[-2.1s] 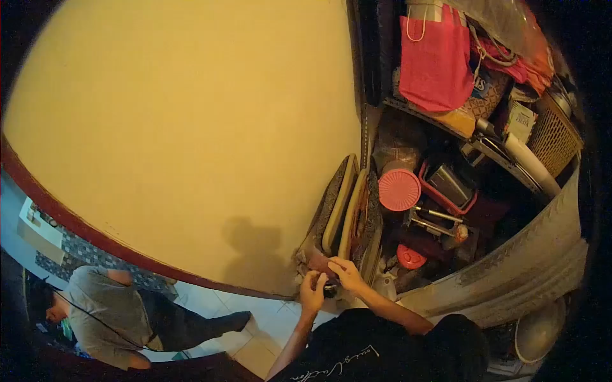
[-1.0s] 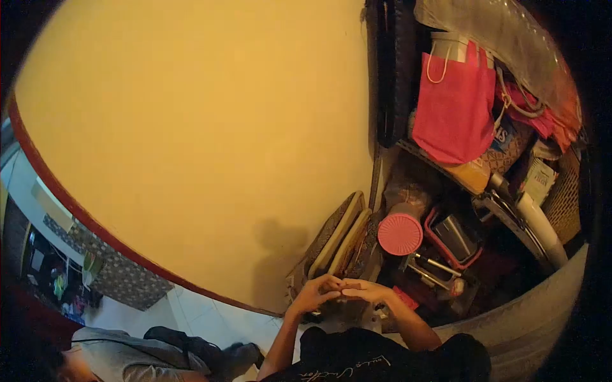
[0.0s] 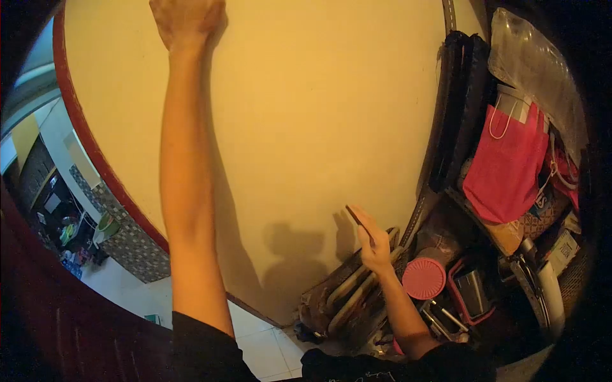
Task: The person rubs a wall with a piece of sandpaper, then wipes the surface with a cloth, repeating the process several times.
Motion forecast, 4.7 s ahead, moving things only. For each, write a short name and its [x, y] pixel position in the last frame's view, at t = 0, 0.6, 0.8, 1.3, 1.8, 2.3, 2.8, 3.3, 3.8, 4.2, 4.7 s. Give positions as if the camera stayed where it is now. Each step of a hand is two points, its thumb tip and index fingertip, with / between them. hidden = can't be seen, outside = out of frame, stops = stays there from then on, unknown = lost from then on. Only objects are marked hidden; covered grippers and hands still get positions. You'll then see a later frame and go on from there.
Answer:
reddish-brown sandpaper piece: [359, 223] [342, 156] [334, 130] [311, 64] [319, 79] [322, 153] [314, 75] [327, 252] [310, 313] [283, 334] [255, 369]
left hand: outside [253, 94]/[231, 63] [258, 190]/[234, 174] [256, 231]/[235, 219] [254, 230]/[236, 219] [256, 230]/[236, 219] [256, 231]/[237, 219] [257, 230]/[237, 219] [310, 319]/[305, 313] [275, 337]/[274, 333] [254, 371]/[248, 360]
right hand: [357, 228]/[353, 211] [301, 115]/[308, 82] [293, 116]/[307, 78] [291, 71]/[312, 35] [290, 94]/[309, 55] [304, 164]/[315, 131] [295, 91]/[309, 55] [322, 261]/[325, 238] [319, 314]/[314, 311] [294, 340]/[295, 340] [256, 368]/[261, 368]

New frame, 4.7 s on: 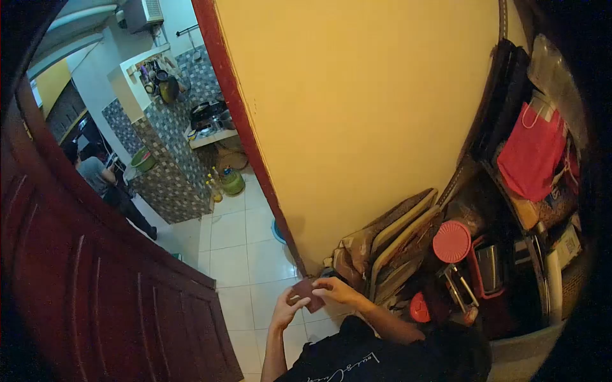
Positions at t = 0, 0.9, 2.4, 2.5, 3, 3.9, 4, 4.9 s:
reddish-brown sandpaper piece: [309, 294] [326, 240] hidden hidden hidden hidden hidden [289, 115]
left hand: [308, 297]/[301, 286] [317, 245]/[317, 242] [280, 160]/[245, 142] stops
right hand: [313, 291]/[314, 293] [329, 242]/[320, 241] [296, 147]/[305, 125] [292, 117]/[303, 91] [298, 140]/[308, 117] [288, 95]/[303, 67] [293, 138]/[306, 114] [280, 116]/[297, 88]

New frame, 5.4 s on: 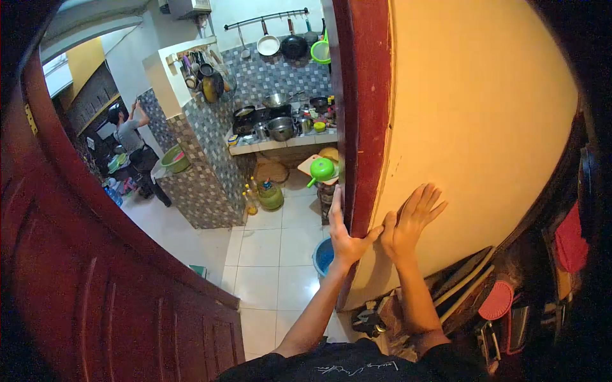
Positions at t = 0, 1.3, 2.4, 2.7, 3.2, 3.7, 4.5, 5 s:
reddish-brown sandpaper piece: hidden hidden [409, 293] [395, 290] [387, 289] [443, 245] [409, 140] [428, 58]
left hand: [381, 226]/[337, 191] [380, 224]/[336, 191] [403, 286]/[398, 275] [389, 291]/[386, 282] [379, 284]/[377, 277] [361, 259]/[342, 246] [369, 228]/[338, 180] [369, 229]/[337, 179]
right hand: [390, 210]/[419, 184] [407, 201]/[431, 173] [422, 286]/[410, 282] [409, 289]/[400, 285] [388, 304]/[384, 283] [434, 248]/[449, 219] [388, 163]/[401, 121] [388, 82]/[414, 29]

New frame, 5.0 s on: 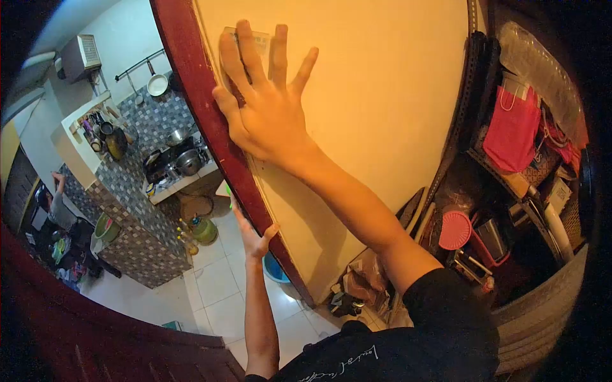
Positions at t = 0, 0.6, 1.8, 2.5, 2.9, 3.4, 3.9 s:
reddish-brown sandpaper piece: [249, 57] [246, 39] [253, 101] [270, 149] [219, 10] [255, 126] [273, 157]
right hand: [221, 95]/[227, 40] [223, 58]/[223, 11] [243, 129]/[241, 86] [264, 171]/[258, 136] [214, 38]/outside [247, 147]/[243, 110] [265, 176]/[260, 141]

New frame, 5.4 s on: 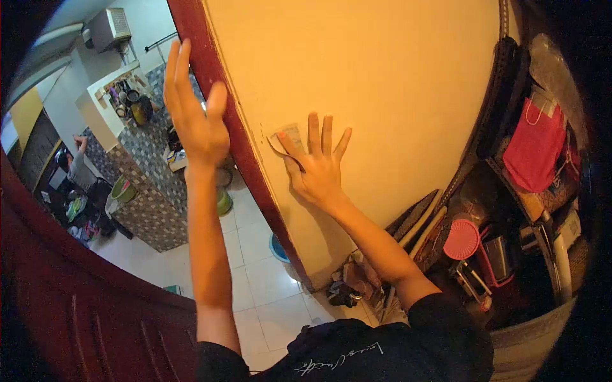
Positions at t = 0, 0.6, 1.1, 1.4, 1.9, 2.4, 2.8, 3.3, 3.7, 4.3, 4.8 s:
reddish-brown sandpaper piece: [288, 142] [289, 145] [301, 171] [339, 291] [378, 276] [373, 279] [375, 287] [377, 294] [384, 301] [376, 314] [376, 290]
right hand: [284, 156]/[277, 130] [292, 160]/[281, 136] [302, 188]/[293, 163] [341, 294]/[330, 284] [387, 276]/[378, 277] [380, 280]/[372, 279] [379, 291]/[372, 290] [379, 304]/[377, 302] [384, 306]/[379, 300] [385, 325]/[368, 314] [380, 290]/[371, 284]

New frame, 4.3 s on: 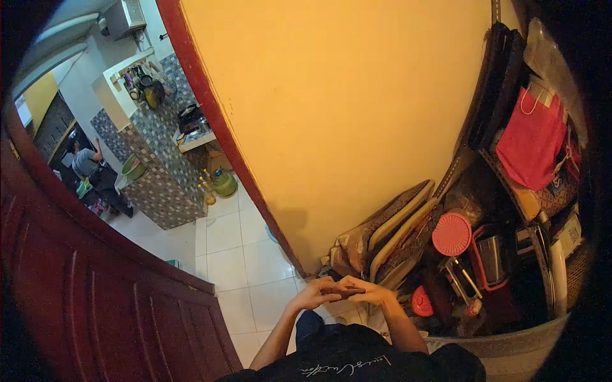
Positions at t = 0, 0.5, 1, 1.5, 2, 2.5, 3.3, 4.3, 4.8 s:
reddish-brown sandpaper piece: [343, 291] [346, 268] [282, 100] [231, 21] [224, 20] [234, 89] [228, 64] [231, 108] [233, 65]
left hand: [339, 297]/[343, 289] [278, 192]/[270, 161] outside outside outside stops
right hand: [350, 304]/[336, 291] [350, 267]/[343, 262] [307, 112]/[286, 90] [247, 43]/[218, 27] [244, 37]/[212, 23] [258, 94]/[225, 94] [252, 75]/[218, 76] [252, 106]/[222, 106] [255, 96]/[225, 95]

